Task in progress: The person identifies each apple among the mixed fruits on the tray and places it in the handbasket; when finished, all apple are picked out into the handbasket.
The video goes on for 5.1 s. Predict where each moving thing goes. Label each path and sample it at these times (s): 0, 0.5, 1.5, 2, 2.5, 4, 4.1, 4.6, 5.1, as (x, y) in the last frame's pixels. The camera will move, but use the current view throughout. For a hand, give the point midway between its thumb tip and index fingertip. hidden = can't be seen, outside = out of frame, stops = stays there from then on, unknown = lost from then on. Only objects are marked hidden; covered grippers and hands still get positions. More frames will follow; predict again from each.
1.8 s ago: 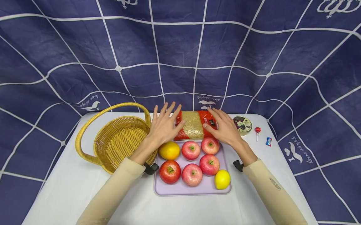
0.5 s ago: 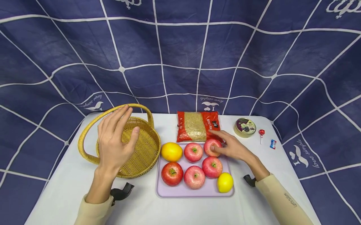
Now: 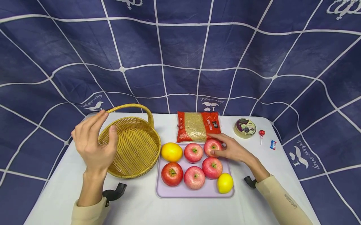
pink-red apple: (213, 148) (213, 148) (213, 149) (213, 149) hidden (207, 142) (205, 141) (192, 140) (175, 141)
left hand: (104, 120) (88, 123) (82, 128) stops

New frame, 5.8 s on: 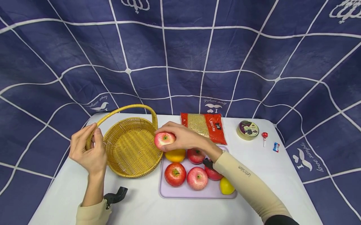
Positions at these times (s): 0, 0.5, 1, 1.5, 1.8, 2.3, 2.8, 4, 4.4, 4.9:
pink-red apple: (165, 141) (153, 140) (147, 140) (141, 140) (139, 138) (135, 136) stops
right hand: (155, 143) (142, 142) (136, 142) (130, 140) (129, 138) (124, 136) (123, 134) stops

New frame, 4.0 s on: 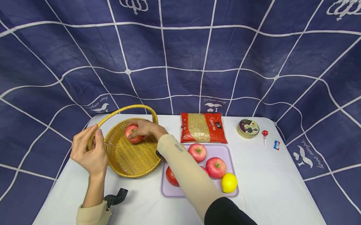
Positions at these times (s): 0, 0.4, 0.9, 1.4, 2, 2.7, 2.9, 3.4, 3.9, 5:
right hand: (123, 133) (125, 133) (126, 133) (126, 133) (125, 132) (129, 131) (135, 135) (168, 143) (188, 149) (192, 155)

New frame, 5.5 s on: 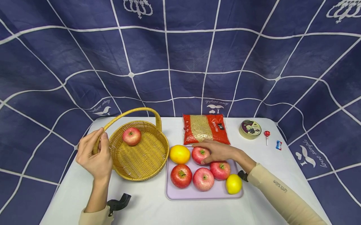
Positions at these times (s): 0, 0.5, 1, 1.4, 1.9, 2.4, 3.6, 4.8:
pink-red apple: (201, 155) (200, 155) (200, 155) (200, 155) (200, 154) (200, 152) (195, 151) (182, 151)
right hand: (195, 157) (194, 157) (194, 157) (195, 157) (195, 156) (194, 154) (188, 152) (175, 153)

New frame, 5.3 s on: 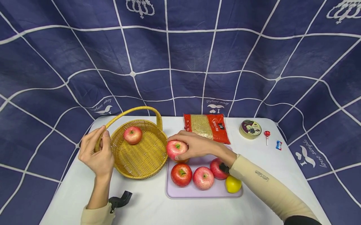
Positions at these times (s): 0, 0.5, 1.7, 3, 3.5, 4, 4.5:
pink-red apple: (177, 149) (169, 148) (150, 145) (131, 152) (128, 152) (124, 154) (124, 153)
right hand: (169, 152) (161, 151) (141, 148) (121, 154) (118, 155) (113, 157) (115, 151)

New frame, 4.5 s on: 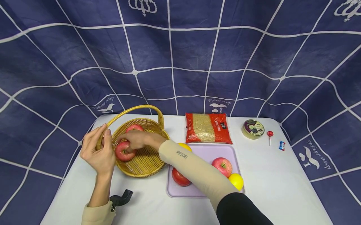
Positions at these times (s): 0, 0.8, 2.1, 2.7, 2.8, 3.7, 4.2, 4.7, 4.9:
right hand: (117, 149) (118, 150) (126, 146) (145, 148) (150, 149) (172, 166) (178, 173) (178, 177) (178, 178)

